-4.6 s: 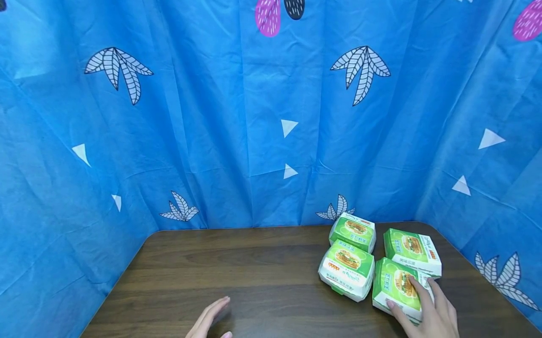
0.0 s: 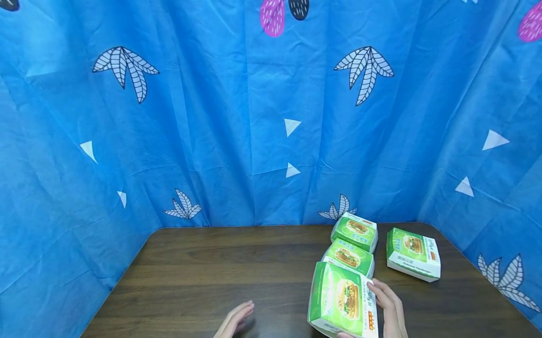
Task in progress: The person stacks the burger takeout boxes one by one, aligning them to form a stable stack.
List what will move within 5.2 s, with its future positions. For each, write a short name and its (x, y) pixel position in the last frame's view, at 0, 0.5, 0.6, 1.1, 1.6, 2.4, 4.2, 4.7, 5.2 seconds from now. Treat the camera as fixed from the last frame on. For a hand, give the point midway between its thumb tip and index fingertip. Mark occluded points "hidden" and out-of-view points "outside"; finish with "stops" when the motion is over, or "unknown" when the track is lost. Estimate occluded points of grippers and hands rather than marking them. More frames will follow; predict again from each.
green and white burger box: (343, 302) (329, 309) (326, 310) (313, 316) (305, 320) (298, 322) (291, 319) stops
right hand: (354, 309) (339, 322) (336, 326) (321, 333) (317, 328) (310, 330) (305, 328) (306, 327) (319, 323)

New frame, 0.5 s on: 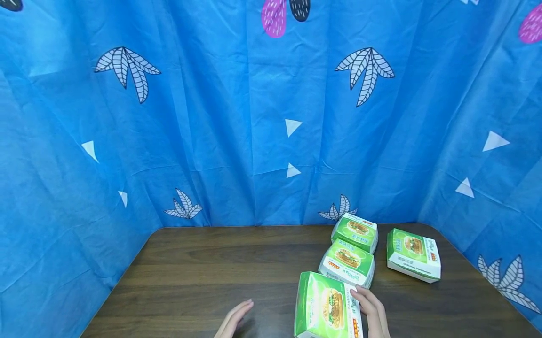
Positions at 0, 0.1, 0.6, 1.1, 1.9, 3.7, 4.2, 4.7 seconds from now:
green and white burger box: (329, 309) (327, 310) (313, 316) (305, 320) (299, 322) (291, 319) stops
right hand: (339, 322) (336, 326) (322, 333) (318, 328) (311, 330) (306, 328) (306, 327) (319, 323)

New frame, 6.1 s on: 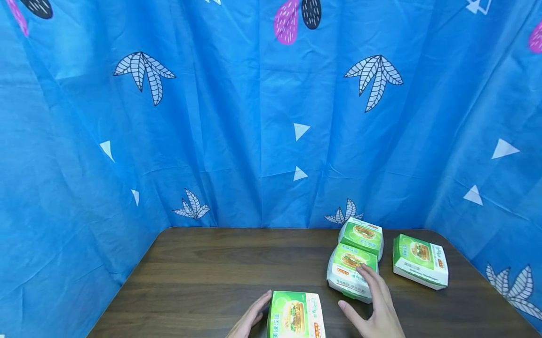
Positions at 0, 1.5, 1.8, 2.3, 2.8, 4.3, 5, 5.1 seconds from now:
right hand: (350, 285) (362, 265) (362, 265) (361, 268) (359, 270) (362, 269) (358, 273) (358, 273)

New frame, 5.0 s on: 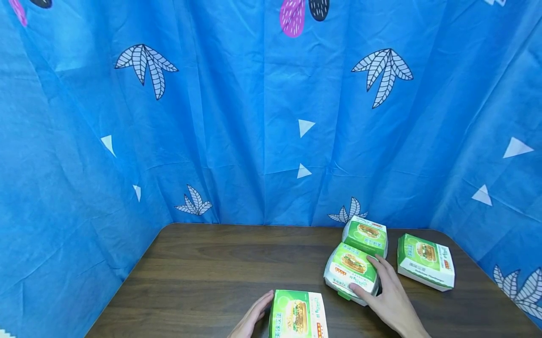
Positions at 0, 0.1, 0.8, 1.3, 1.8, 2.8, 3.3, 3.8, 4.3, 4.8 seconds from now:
green and white burger box: (351, 273) (352, 273) (352, 272) (351, 270) (348, 267) (339, 268) (333, 272) (329, 274) (323, 277) (317, 282)
right hand: (362, 273) (362, 273) (362, 272) (361, 269) (360, 267) (350, 268) (343, 272) (338, 275) (333, 278) (326, 281)

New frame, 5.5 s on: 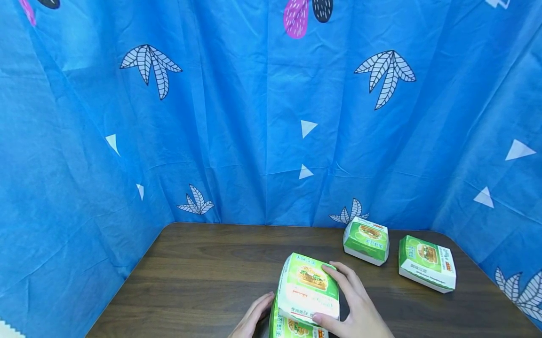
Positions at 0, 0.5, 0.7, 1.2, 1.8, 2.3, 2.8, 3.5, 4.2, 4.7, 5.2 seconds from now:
green and white burger box: (309, 289) (303, 295) (302, 297) (300, 300) (300, 302) stops
left hand: (273, 321) (273, 322) (274, 321) (274, 322) (272, 318) (275, 312) (278, 302) (274, 303) (274, 303) (274, 302) (274, 287)
right hand: (317, 291) (311, 297) (310, 299) (308, 302) (307, 302) (308, 302) (307, 302) (306, 305) (338, 274) (365, 261) (389, 252)

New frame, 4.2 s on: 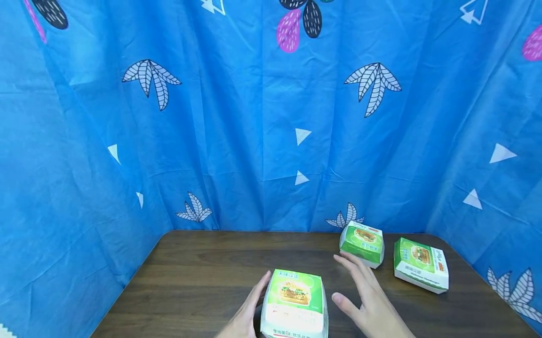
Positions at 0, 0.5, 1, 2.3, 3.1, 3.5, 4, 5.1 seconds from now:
left hand: (272, 305) (272, 303) (271, 288) (278, 291) stops
right hand: (333, 274) (359, 262) (383, 253) (412, 262) (417, 265) (420, 267) (422, 269) (422, 273)

